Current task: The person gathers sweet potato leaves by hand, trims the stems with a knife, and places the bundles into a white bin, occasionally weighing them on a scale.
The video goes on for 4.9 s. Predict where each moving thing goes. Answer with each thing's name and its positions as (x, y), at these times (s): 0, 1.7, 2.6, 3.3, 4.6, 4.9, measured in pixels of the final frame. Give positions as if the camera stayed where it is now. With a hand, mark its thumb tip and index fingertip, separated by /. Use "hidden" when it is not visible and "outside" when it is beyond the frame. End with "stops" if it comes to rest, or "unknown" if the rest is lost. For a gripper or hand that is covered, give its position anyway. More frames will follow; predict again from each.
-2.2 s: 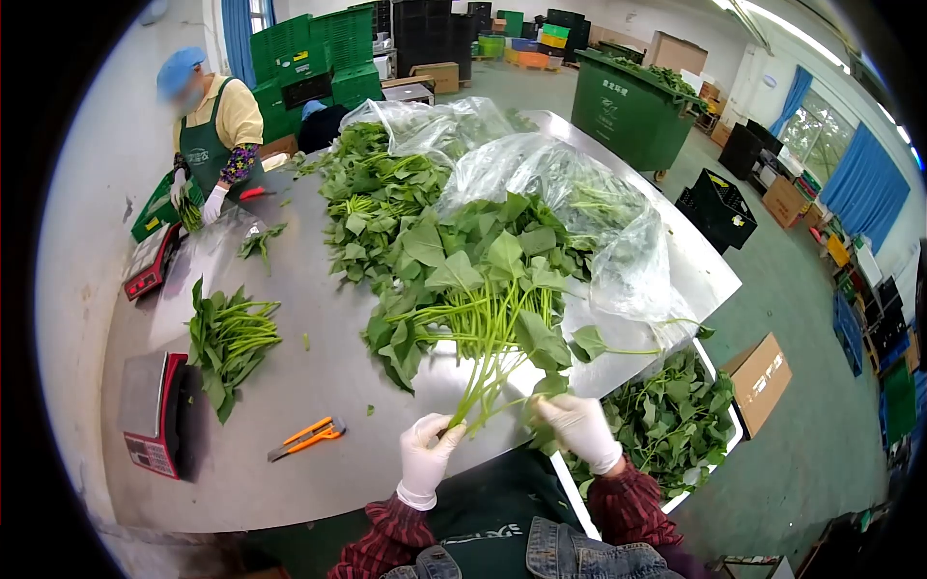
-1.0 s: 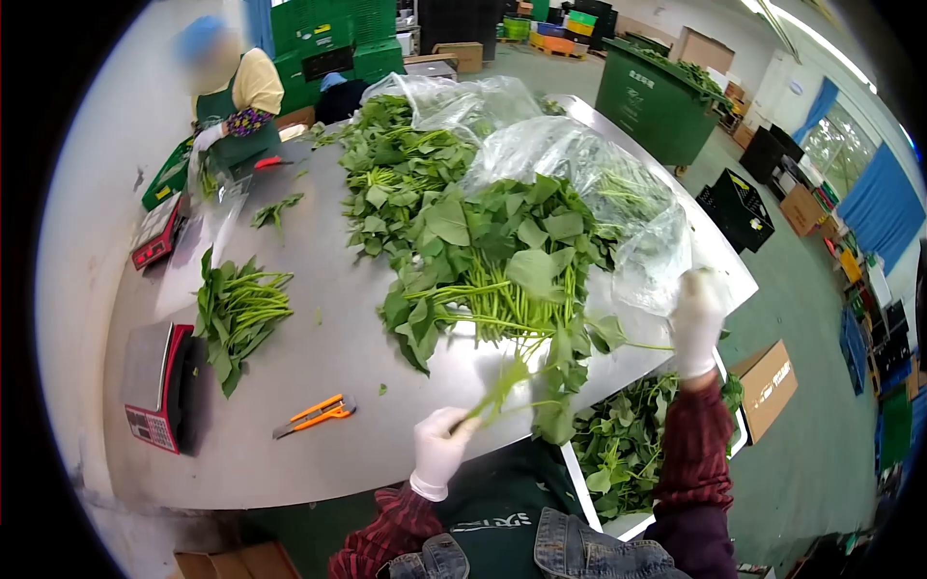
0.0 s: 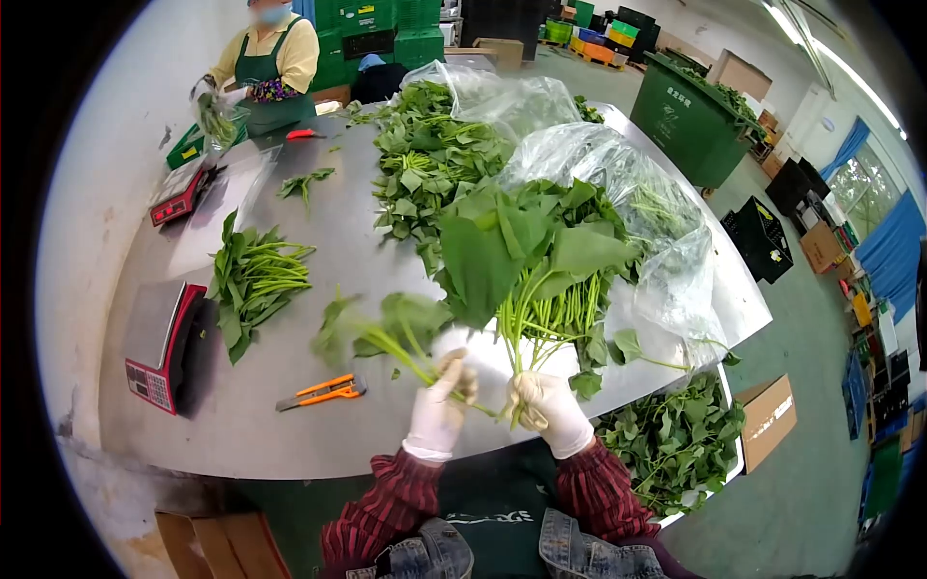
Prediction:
bunch of sweet potato leaves: (394, 342) (448, 337) (465, 332) (371, 323) (418, 340) (435, 337)
left hand: (449, 361)/(461, 352) (510, 400)/(510, 396) (501, 388)/(513, 391) (407, 359)/(424, 362) (462, 386)/(477, 377) (467, 386)/(480, 374)
right hand: (521, 376)/(511, 396) (658, 427)/(664, 424) (638, 400)/(635, 410) (610, 385)/(604, 389) (521, 354)/(514, 375) (472, 385)/(474, 394)

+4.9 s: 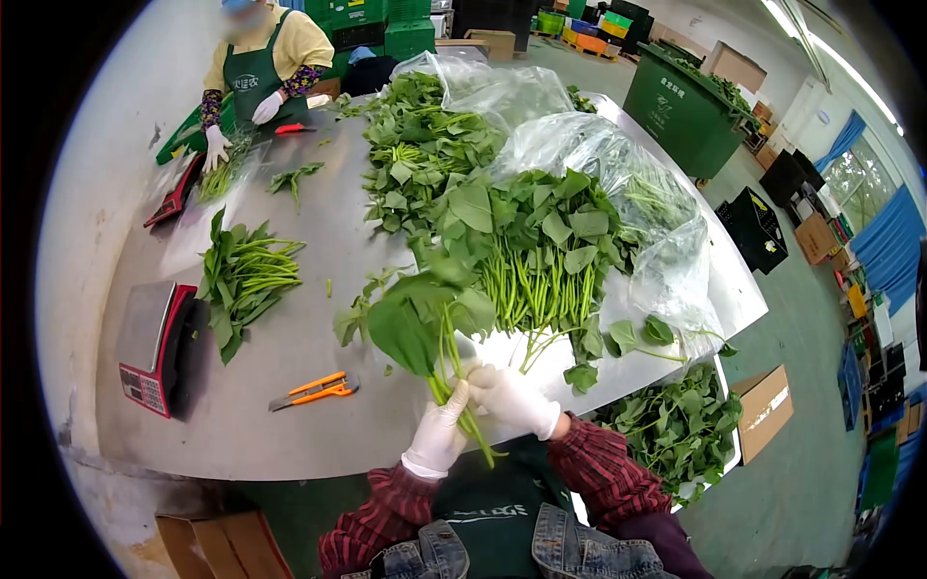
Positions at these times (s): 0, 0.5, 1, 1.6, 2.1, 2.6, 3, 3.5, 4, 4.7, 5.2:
bunch of sweet potato leaves: (427, 333) (347, 326) (356, 329) (437, 325) (399, 322) (432, 316) (430, 318) (390, 313) (459, 326) (329, 312) (315, 320)
left hand: (460, 383)/(474, 369) (384, 367)/(392, 352) (401, 370)/(408, 359) (496, 385)/(498, 373) (439, 379)/(451, 362) (466, 398)/(472, 374) (467, 392)/(466, 372) (420, 370)/(420, 354) (477, 404)/(482, 379) (382, 362)/(388, 350) (368, 369)/(370, 364)
right hand: (466, 381)/(468, 390) (555, 266)/(565, 273) (599, 314)/(579, 336) (534, 392)/(530, 396) (672, 367)/(680, 381) (473, 372)/(477, 380) (482, 371)/(490, 378) (609, 355)/(615, 365) (483, 381)/(478, 386) (626, 356)/(630, 368) (522, 311)/(524, 320)

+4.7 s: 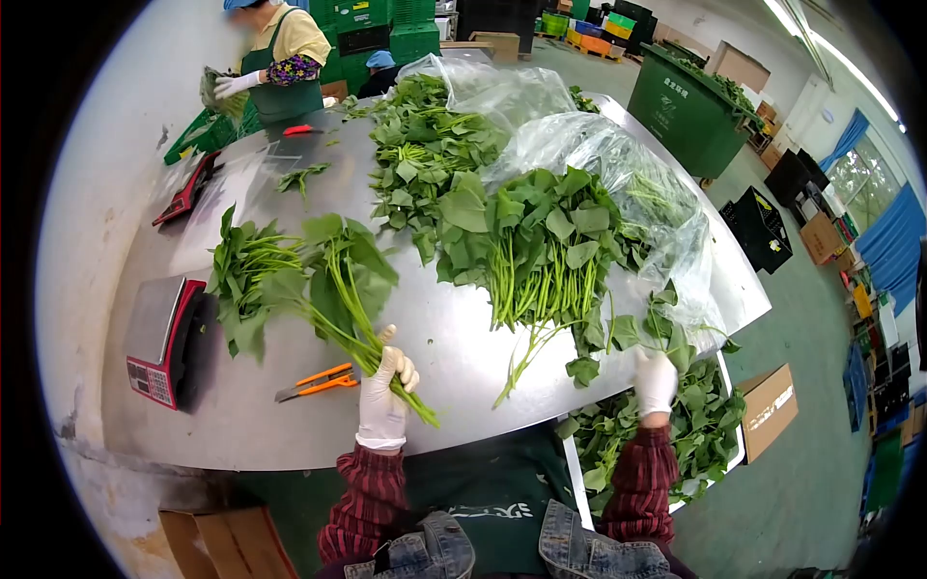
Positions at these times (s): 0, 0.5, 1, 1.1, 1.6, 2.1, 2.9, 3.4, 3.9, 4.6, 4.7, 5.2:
bunch of sweet potato leaves: (336, 301) (323, 308) (400, 319) (421, 311) (416, 305) (406, 304) (427, 304) (418, 301) (363, 297) (391, 292) (396, 290) (422, 303)
left hand: (387, 349)/(393, 338) (373, 356)/(375, 351) (449, 358)/(452, 350) (460, 358)/(467, 349) (457, 376)/(461, 370) (450, 370)/(453, 365) (453, 387)/(455, 370) (453, 381)/(456, 370) (418, 359)/(416, 352) (428, 375)/(432, 370) (431, 378)/(434, 374) (445, 383)/(447, 383)
right hand: (627, 349)/(631, 361) (524, 302)/(526, 311) (534, 381)/(528, 407) (516, 396)/(511, 421) (501, 385)/(498, 405) (515, 378)/(519, 399) (484, 340)/(471, 346) (487, 359)/(483, 379) (549, 373)/(537, 384) (494, 269)/(487, 245) (482, 284)/(469, 255) (520, 329)/(528, 327)

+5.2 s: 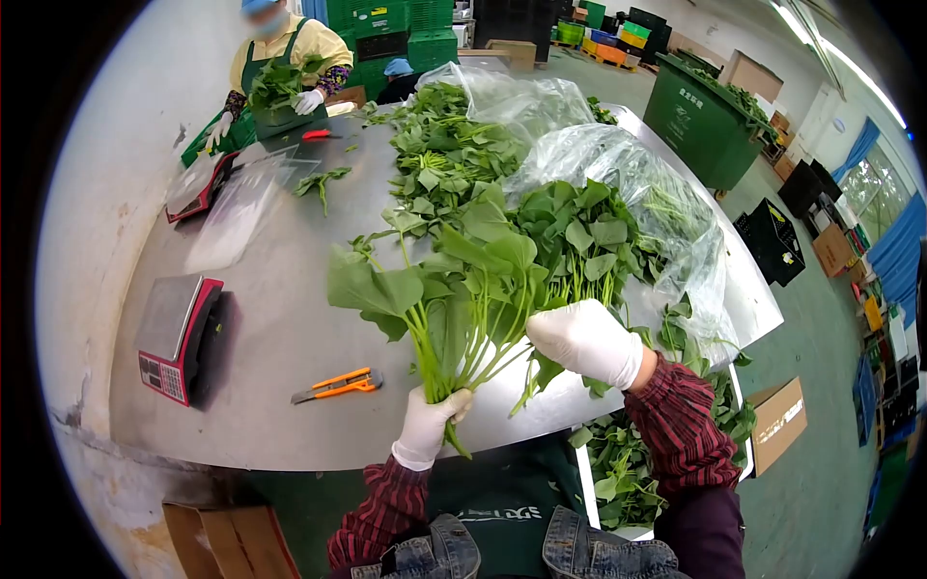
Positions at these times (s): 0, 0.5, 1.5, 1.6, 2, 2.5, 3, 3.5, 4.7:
bunch of sweet potato leaves: (446, 311) (448, 298) (466, 306) (470, 307) (470, 300) (396, 301) (348, 313) (367, 317) (387, 327)
handful of leafy sweet potato stems: hidden hidden hidden hidden hidden hidden (514, 258) (578, 292) (726, 389)
left hand: (466, 390)/(467, 390) (478, 384)/(475, 386) (455, 362)/(477, 385) (458, 363)/(478, 386) (471, 370)/(484, 387) (399, 350)/(425, 341) (379, 354)/(387, 350) (398, 353)/(403, 349) (429, 365)/(430, 360)
right hand: (542, 340)/(550, 337) (626, 254)/(640, 270) (525, 363)/(530, 354) (532, 357)/(523, 335) (507, 373)/(503, 366) (580, 351)/(596, 355) (514, 309)/(531, 310) (586, 339)/(581, 364) (676, 396)/(646, 406)

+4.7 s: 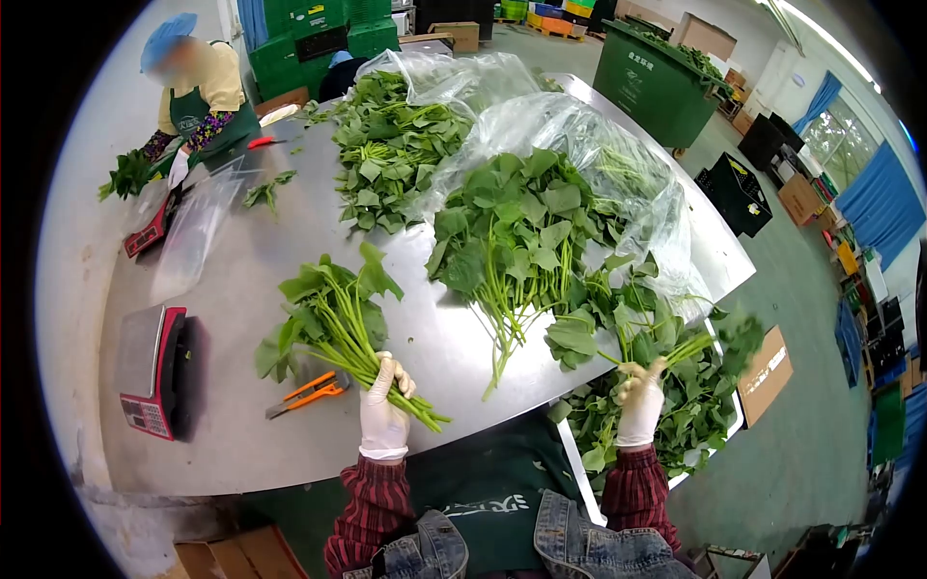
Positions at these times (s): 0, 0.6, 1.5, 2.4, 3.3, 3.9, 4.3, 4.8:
bunch of sweet potato leaves: (339, 327) (331, 331) (334, 330) (377, 310) (404, 316) (395, 318) (369, 285) (441, 293)
left hand: (386, 360)/(387, 355) (382, 364)/(382, 359) (385, 364)/(384, 358) (447, 357)/(436, 347) (453, 371)/(444, 351) (463, 355)/(443, 338) (433, 352)/(418, 332) (498, 370)/(486, 356)
right hand: (651, 360)/(621, 373) (541, 322)/(543, 322) (500, 312)/(510, 314) (485, 383)/(473, 408) (463, 353)/(475, 359) (617, 349)/(611, 355) (656, 351)/(656, 359) (548, 317)/(539, 332)

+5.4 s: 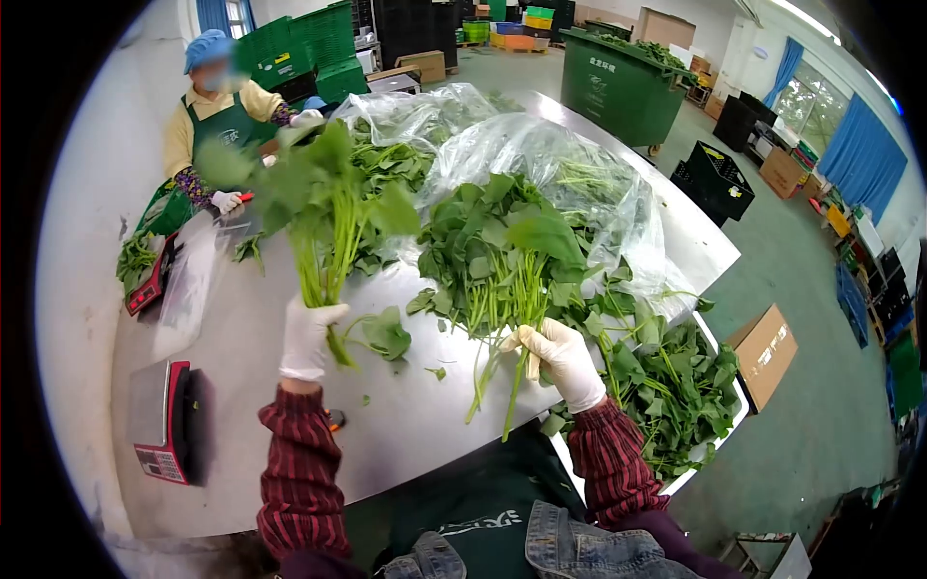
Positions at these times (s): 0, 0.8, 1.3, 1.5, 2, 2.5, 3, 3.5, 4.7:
bunch of sweet potato leaves: (322, 224) (399, 338) (422, 329) (424, 338) (426, 344) (409, 342) (419, 342) (419, 342) (371, 340)
left hand: (349, 311)/(344, 292) (456, 392)/(452, 383) (456, 398)/(454, 385) (436, 396)/(444, 384) (442, 406)/(452, 399) (427, 405)/(442, 396) (441, 412)/(451, 406) (444, 415)/(447, 406) (411, 412)/(407, 406)
right hand: (530, 327)/(519, 341) (464, 371)/(469, 375) (560, 335)/(562, 346) (557, 336)/(561, 352) (457, 373)/(461, 378) (543, 330)/(549, 345) (497, 306)/(497, 302) (495, 336)/(494, 334) (413, 376)/(428, 385)

